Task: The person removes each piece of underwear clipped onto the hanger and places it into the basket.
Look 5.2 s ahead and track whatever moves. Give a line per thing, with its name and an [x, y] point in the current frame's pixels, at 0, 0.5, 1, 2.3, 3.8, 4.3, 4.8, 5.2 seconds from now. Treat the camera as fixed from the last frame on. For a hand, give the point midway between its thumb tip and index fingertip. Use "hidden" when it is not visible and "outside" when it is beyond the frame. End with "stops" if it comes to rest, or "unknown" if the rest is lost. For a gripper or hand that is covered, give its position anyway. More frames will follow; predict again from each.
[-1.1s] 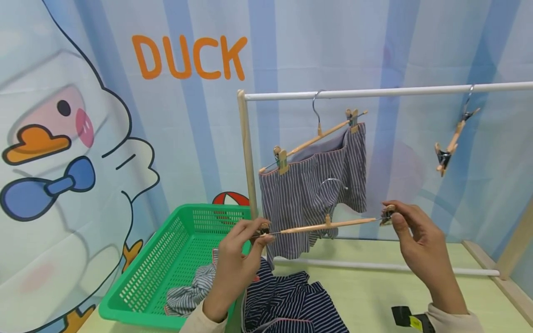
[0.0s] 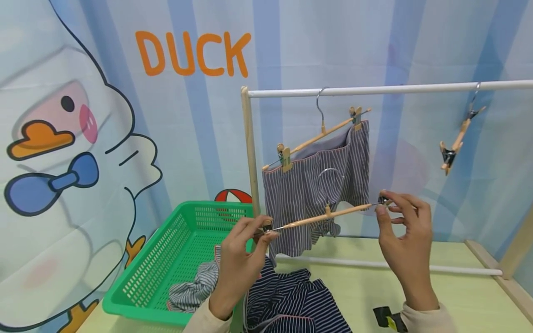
wooden clip hanger: [328, 216] [327, 213] [329, 213] [333, 215] [364, 165] [374, 148] [379, 132] [382, 128]
left hand: [273, 222] [273, 221] [275, 222] [289, 232] [296, 237] [305, 257] [305, 264] [305, 272]
right hand: [370, 198] [352, 204] [334, 207] [329, 207] [357, 160] [366, 142] [368, 127] [365, 123]

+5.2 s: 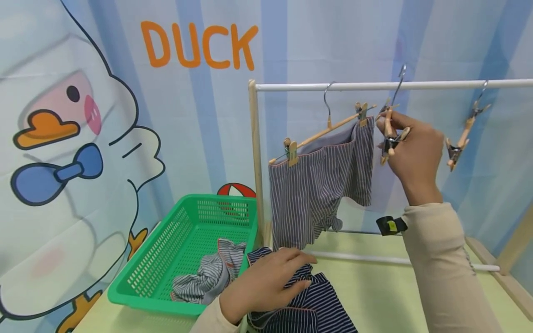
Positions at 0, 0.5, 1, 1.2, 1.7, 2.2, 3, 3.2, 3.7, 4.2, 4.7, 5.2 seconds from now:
left hand: [309, 266] [310, 267] [310, 268] [310, 268] [309, 267] [308, 269] [305, 268] [304, 268] [301, 268] [296, 277] [275, 268] [267, 274]
right hand: [371, 120] [373, 122] [376, 130] [380, 129] [387, 129] [383, 130] [388, 139] [387, 147] [378, 168] [368, 187] [360, 198] [352, 202]

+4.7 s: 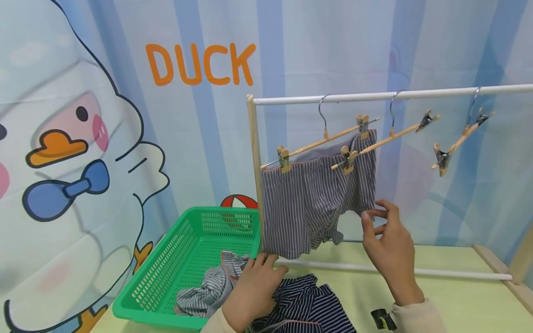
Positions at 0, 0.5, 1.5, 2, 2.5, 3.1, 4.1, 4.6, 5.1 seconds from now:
navy striped underwear: [301, 305] [301, 305] [310, 301] [312, 300] [313, 292] [315, 276] [296, 281] [288, 280] [274, 274]
left hand: [278, 279] [270, 285] [291, 270] [298, 258] unknown
right hand: [361, 205] [354, 210] [310, 249] [301, 270] [306, 267] [311, 247] [302, 261] [312, 267] [311, 269]

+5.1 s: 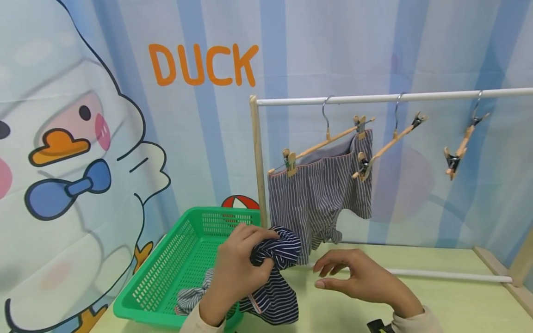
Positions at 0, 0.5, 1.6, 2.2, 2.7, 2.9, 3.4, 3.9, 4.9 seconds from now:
navy striped underwear: [276, 274] [257, 260] [229, 258] [228, 267] [227, 268] [246, 285] stops
left hand: [272, 240] [251, 229] [221, 222] [224, 231] [223, 233] [224, 233] [234, 233] [242, 218] [267, 190]
right hand: [312, 269] [312, 269] [313, 274] [314, 273] [315, 274] [316, 273] [314, 263] [313, 257] [316, 263]

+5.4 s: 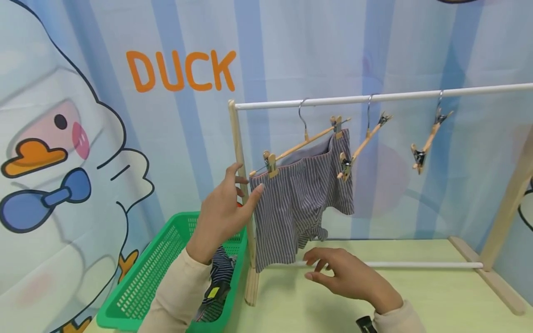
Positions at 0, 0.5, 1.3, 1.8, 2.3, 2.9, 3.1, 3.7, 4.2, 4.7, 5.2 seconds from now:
gray striped underwear: [299, 197] [299, 197] [299, 197] [299, 197] [299, 197] [299, 197] [301, 194] [297, 197] [299, 215] [300, 240] [304, 258]
wooden clip hanger: [306, 142] [306, 142] [307, 143] [309, 143] [306, 144] [305, 140] [305, 138] [304, 141] [306, 160] [308, 185] [312, 208]
left hand: [253, 175] [263, 165] [276, 162] [274, 155] [272, 157] [269, 156] [268, 154] [265, 157] [266, 172] [266, 194] [266, 214]
right hand: [300, 260] [302, 257] [306, 253] [309, 252] [311, 251] [310, 252] [311, 252] [310, 253] [316, 247] [340, 233] [367, 213]

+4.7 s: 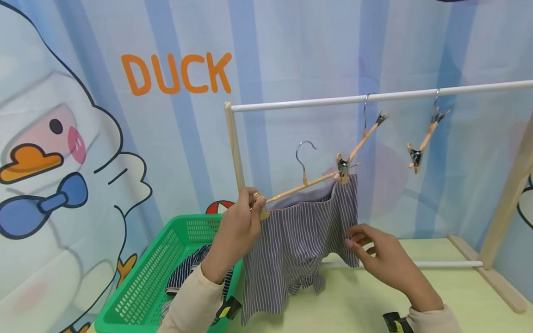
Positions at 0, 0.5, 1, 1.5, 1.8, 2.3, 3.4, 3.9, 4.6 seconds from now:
gray striped underwear: [298, 240] [303, 258] [307, 268] [307, 276] [304, 276] [303, 276] [304, 278] [304, 277] [309, 280]
wooden clip hanger: [305, 186] [309, 208] [314, 222] [320, 236] [317, 237] stops
left hand: [263, 195] [264, 215] [267, 228] [268, 234] [266, 233] [264, 228] stops
right hand: [338, 233] [364, 213] [367, 207] [356, 214] [353, 219] stops

